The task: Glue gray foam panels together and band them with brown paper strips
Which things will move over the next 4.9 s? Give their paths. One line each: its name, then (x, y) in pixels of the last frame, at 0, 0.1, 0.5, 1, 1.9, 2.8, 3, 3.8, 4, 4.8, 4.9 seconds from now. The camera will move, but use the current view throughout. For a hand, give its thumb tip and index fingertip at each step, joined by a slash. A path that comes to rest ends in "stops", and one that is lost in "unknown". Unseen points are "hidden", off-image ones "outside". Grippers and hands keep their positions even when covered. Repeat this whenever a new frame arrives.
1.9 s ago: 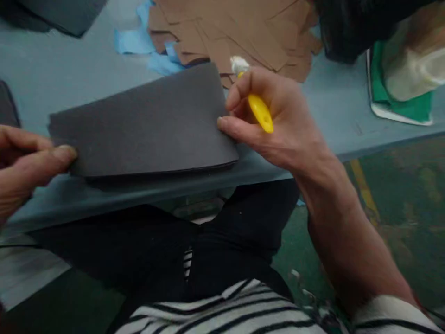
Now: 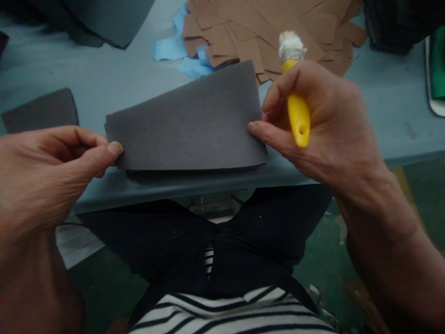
yellow-handled glue brush: (295, 91) (290, 88) (310, 63) (259, 97) (304, 101) (284, 119) hidden (207, 90) (204, 92) (207, 90) (208, 90)
gray tapered foam panel: (189, 123) (190, 124) (213, 135) (212, 147) (206, 141) stops
right hand: (251, 130)/(266, 118) (249, 129)/(265, 118) (250, 129)/(263, 110) (240, 138)/(230, 138) (240, 167)/(263, 135) (244, 177)/(265, 138) (254, 112)/(280, 95) (203, 122)/(177, 111) (194, 124)/(175, 108) (193, 121)/(179, 106) (194, 122)/(180, 106)

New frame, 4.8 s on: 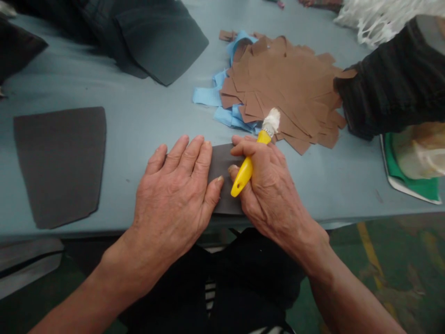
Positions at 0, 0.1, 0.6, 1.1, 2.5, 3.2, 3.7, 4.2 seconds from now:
yellow-handled glue brush: (257, 151) (257, 151) (258, 150) (266, 149) (240, 167) (187, 166) (194, 140) (194, 143)
left hand: (216, 178)/(209, 145) (216, 177)/(209, 144) (212, 176)/(209, 145) (212, 175)/(207, 145) (255, 181)/(240, 149) (241, 178)/(240, 147) (249, 170)/(255, 139) unknown
right hand: (236, 170)/(228, 157) (236, 170)/(228, 156) (237, 170)/(230, 159) (242, 167)/(238, 153) (252, 133)/(231, 163) (170, 145)/(177, 179) (170, 118)/(180, 151) (170, 123)/(182, 157)

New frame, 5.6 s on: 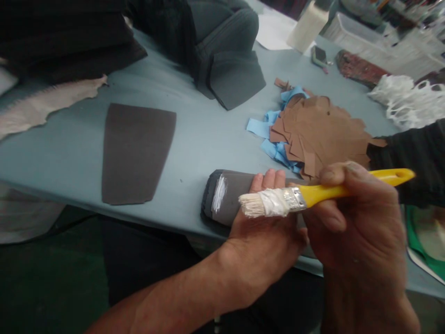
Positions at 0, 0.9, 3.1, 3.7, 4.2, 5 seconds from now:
yellow-handled glue brush: (327, 191) (406, 223) (382, 133) outside hidden outside
brown paper strip: hidden hidden (365, 120) outside hidden (355, 284)
left hand: (308, 219)/(300, 182) (304, 219)/(291, 181) unknown
right hand: (336, 162)/(330, 186) (429, 205)/(383, 218) (359, 132)/(358, 130) outside unknown

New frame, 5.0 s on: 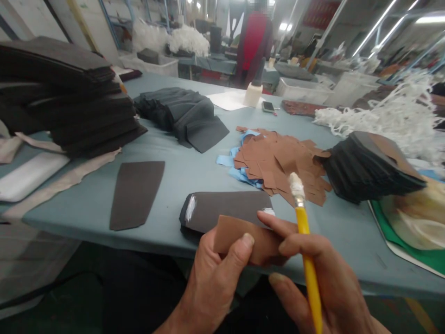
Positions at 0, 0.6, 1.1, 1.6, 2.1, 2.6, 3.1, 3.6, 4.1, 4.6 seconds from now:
yellow-handled glue brush: (305, 243) (254, 217) (229, 203) (230, 202) (243, 211) (258, 220) (272, 229) (241, 240) (233, 246) (237, 228)
brown paper strip: (250, 241) (217, 233) (204, 230) (209, 228) (211, 236) (208, 264) (215, 272) (200, 284) (197, 282) (206, 251)
left hand: (259, 233)/(258, 246) (224, 225)/(235, 231) (199, 217)/(219, 237) unknown
right hand: (274, 261)/(275, 258) (226, 228)/(236, 230) (210, 216)/(216, 215) (212, 212)/(216, 212) (220, 233)/(224, 226) unknown

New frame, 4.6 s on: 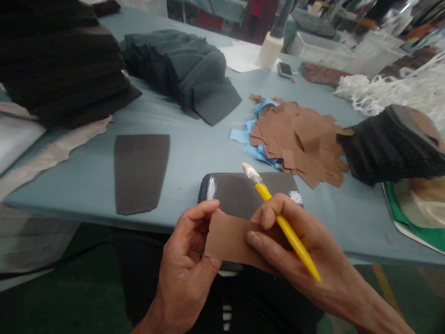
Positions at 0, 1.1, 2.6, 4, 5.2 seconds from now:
yellow-handled glue brush: (279, 217) (266, 176) (252, 179) stops
brown paper strip: (245, 243) (241, 193) (234, 195) (234, 195) (230, 193)
left hand: (230, 242)/(218, 207) (231, 242)/(241, 232) (190, 224)/(199, 214) (215, 196)/(219, 183) (211, 200)/(218, 186)
right hand: (250, 231)/(264, 231) (243, 186)/(253, 186) (236, 188)/(239, 188) stops

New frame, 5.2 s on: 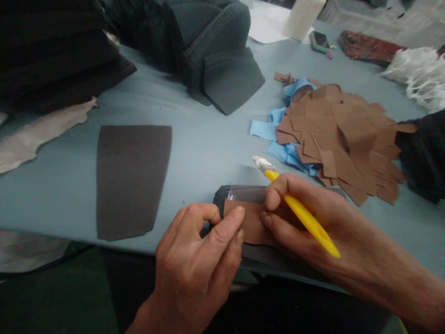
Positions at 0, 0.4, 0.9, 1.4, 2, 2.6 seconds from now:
yellow-handled glue brush: (294, 204) (294, 204) (295, 203) (296, 202) (293, 201) (363, 209)
brown paper strip: (259, 224) (257, 223) (258, 223) (259, 224) (260, 224) (289, 226)
left hand: (228, 229)/(240, 211) (228, 226)/(238, 208) (231, 224)/(233, 202) (232, 223)/(232, 202) (225, 220)/(233, 202) (224, 217)/(233, 199)
right hand: (269, 214)/(269, 215) (267, 213)/(269, 216) (267, 218)/(270, 217) (268, 219)/(270, 214) (269, 218)/(270, 214) (326, 224)/(330, 223)

